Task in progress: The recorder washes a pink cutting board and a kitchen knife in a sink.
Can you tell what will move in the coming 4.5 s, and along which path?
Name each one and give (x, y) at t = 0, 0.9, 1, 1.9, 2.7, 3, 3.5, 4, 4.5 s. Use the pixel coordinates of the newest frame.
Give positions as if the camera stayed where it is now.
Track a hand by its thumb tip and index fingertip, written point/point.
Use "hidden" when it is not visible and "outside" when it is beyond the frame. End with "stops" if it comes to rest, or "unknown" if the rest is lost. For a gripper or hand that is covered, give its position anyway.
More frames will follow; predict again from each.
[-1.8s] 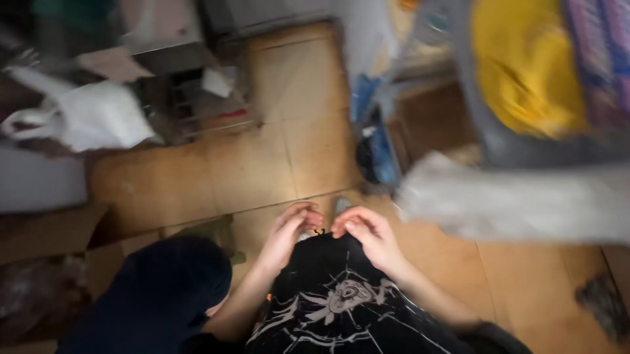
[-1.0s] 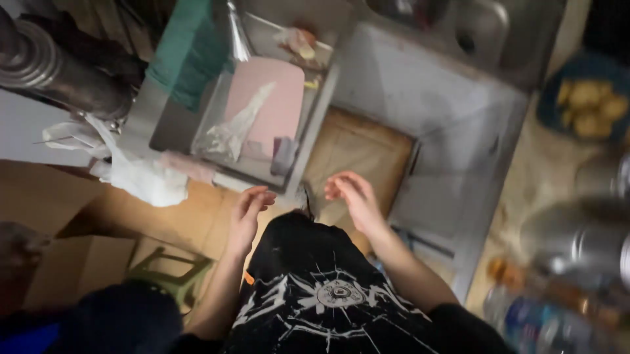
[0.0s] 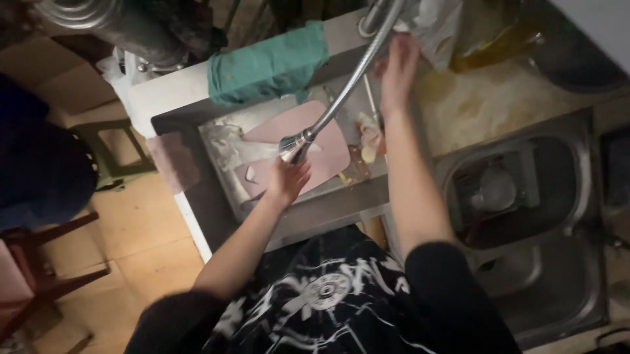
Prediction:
small grey and purple cloth: (261, 199) (261, 199) (261, 199) (261, 199) (261, 199) (259, 197) (259, 179) stops
left hand: (289, 154)/(305, 156) (269, 136)/(271, 148) (262, 135)/(272, 138) (261, 142)/(270, 144) (280, 147)/(280, 141) (260, 176)/(257, 183) (252, 173)/(246, 166) (270, 143)/(289, 144) (293, 155)/(296, 152)
right hand: (409, 51)/(413, 44) (279, 141)/(272, 137) (279, 135)/(276, 136) (262, 145)/(257, 153) (312, 150)/(308, 150) (344, 155)/(342, 154) (340, 165)/(337, 165) (410, 121)/(406, 121) (418, 56)/(446, 32)

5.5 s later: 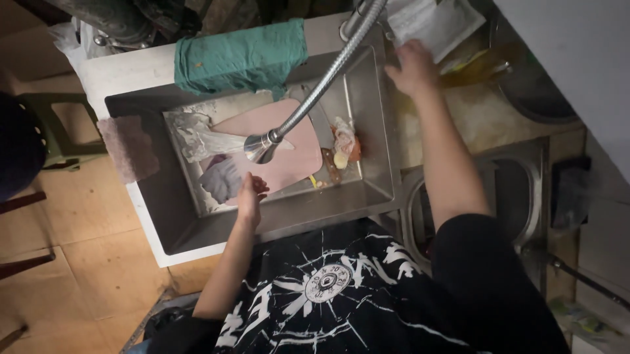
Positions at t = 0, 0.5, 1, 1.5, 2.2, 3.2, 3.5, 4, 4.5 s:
pink cutting board: (268, 148) (268, 148) (276, 147) (287, 140) (274, 151) (292, 130) stops
small grey and purple cloth: (220, 179) (215, 173) (231, 181) (259, 185) (296, 174) (239, 147) (249, 153) stops
left hand: (248, 173)/(259, 180) (228, 157)/(219, 160) (218, 166)/(219, 173) (267, 181)/(274, 171) (260, 155)/(260, 142) (232, 161)/(209, 129) (251, 135)/(256, 134) (232, 160)/(230, 137) (251, 165)/(251, 147)
right hand: (390, 63)/(400, 44) (336, 164)/(337, 160) (332, 140)/(345, 133) (298, 168)/(305, 154) (322, 170)/(319, 168) (248, 138)/(246, 146) (262, 144)/(263, 147) (241, 130)/(239, 146) (263, 147)/(263, 142)

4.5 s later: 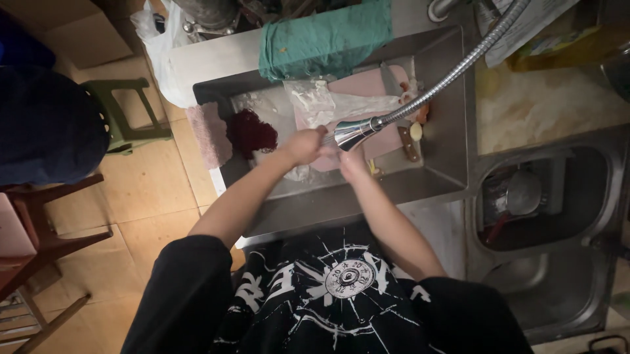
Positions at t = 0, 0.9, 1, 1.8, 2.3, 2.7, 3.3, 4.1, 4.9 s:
small grey and purple cloth: (330, 143) hidden hidden (298, 183) (315, 192) (278, 207) (261, 209) (225, 240) (228, 198)
left hand: (328, 153)/(326, 134) (319, 169)/(319, 163) (310, 174)/(309, 173) (291, 183)/(291, 173) (275, 196)/(281, 190) (279, 221)/(264, 209) (241, 204)/(247, 202) (220, 249)/(210, 245) (312, 135)/(309, 128)
right hand: (336, 135)/(334, 130) (306, 184)/(307, 173) (304, 183)/(306, 175) (300, 193)/(301, 173) (337, 200)/(338, 176) (299, 194)/(295, 191) (283, 209)/(282, 204) (231, 237)/(231, 230) (368, 190)/(370, 181)

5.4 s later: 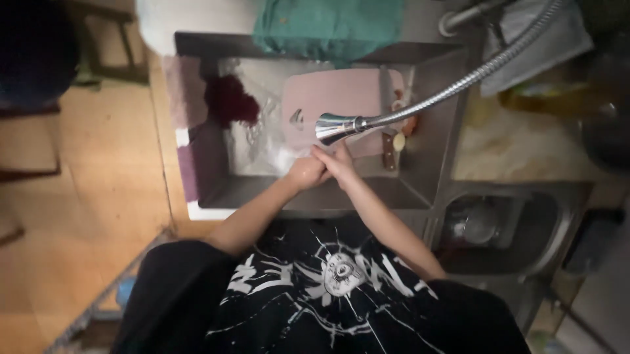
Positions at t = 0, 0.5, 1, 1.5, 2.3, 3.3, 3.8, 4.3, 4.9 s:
clear plastic piping bag: (283, 155) (297, 147) (310, 125) (330, 124) (306, 103) (301, 131) (302, 138) (292, 140) (296, 87)
left hand: (329, 171)/(329, 166) (298, 117)/(310, 120) (305, 148)/(306, 142) (289, 156)/(289, 147) (293, 108)/(294, 106) (285, 148)/(288, 158) (302, 92)/(298, 81) (289, 97)/(296, 96) (296, 103)/(310, 98)
right hand: (314, 148)/(323, 136) (298, 141)/(306, 116) (321, 124)/(318, 119) (358, 104)/(353, 107) (296, 132)/(300, 125) (288, 105)/(285, 96) (303, 106)/(293, 91) (288, 116)/(293, 97) (307, 107)/(303, 97)

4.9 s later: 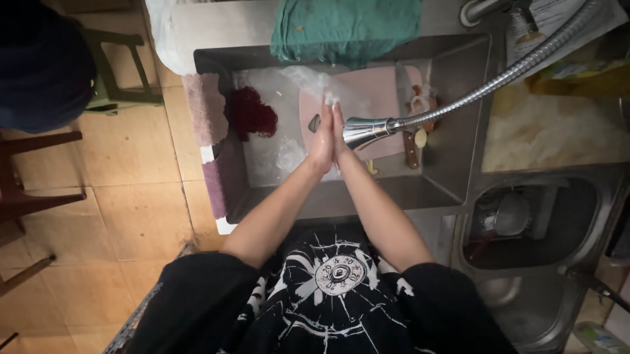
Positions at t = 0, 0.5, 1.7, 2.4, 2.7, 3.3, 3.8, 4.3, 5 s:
clear plastic piping bag: (320, 90) (319, 96) (328, 113) (314, 103) (314, 118) (349, 154) (371, 169) stops
dark red mesh scrubber: (252, 113) (252, 113) (252, 113) (252, 113) (252, 113) (253, 122) (365, 166) (386, 191) (561, 125)
left hand: (322, 106)/(333, 100) (334, 116)/(331, 107) (329, 146)/(322, 152) (319, 117)/(318, 116) (320, 131)/(322, 147) (277, 133)/(262, 107) (345, 131)/(362, 136) (350, 147)/(367, 165) (399, 179)/(398, 173)
right hand: (332, 110)/(325, 100) (326, 126)/(323, 111) (319, 115)/(311, 109) (322, 106)/(313, 102) (340, 108)/(332, 105) (362, 183)/(362, 173) (434, 171)/(435, 160) (515, 163)/(517, 156) (533, 119)/(548, 106)

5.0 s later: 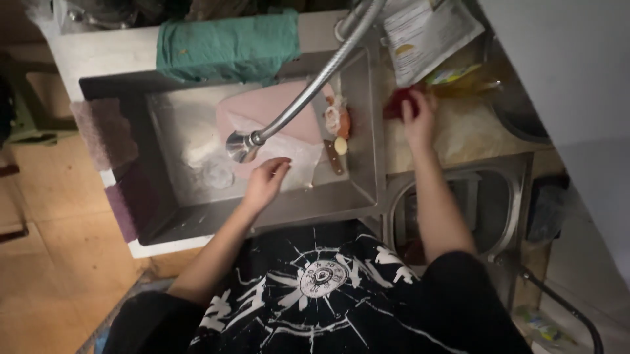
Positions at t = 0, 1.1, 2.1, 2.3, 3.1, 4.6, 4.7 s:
clear plastic piping bag: (290, 159) (290, 159) (302, 161) (294, 156) (270, 150) (332, 168) (317, 168)
dark red mesh scrubber: (402, 103) (242, 197) (369, 159) (407, 148) (283, 182) (307, 191) (302, 158)
left hand: (286, 166)/(289, 162) (267, 164)/(294, 170) (295, 146)/(294, 148) (274, 145)/(258, 157) (251, 143)/(257, 138) (318, 165)/(317, 173) (325, 181)/(323, 186)
right hand: (410, 105)/(420, 92) (261, 195)/(267, 178) (369, 155)/(381, 144) (406, 140)/(419, 132) (302, 165)/(304, 146) (322, 164)/(315, 159) (312, 157)/(304, 149)

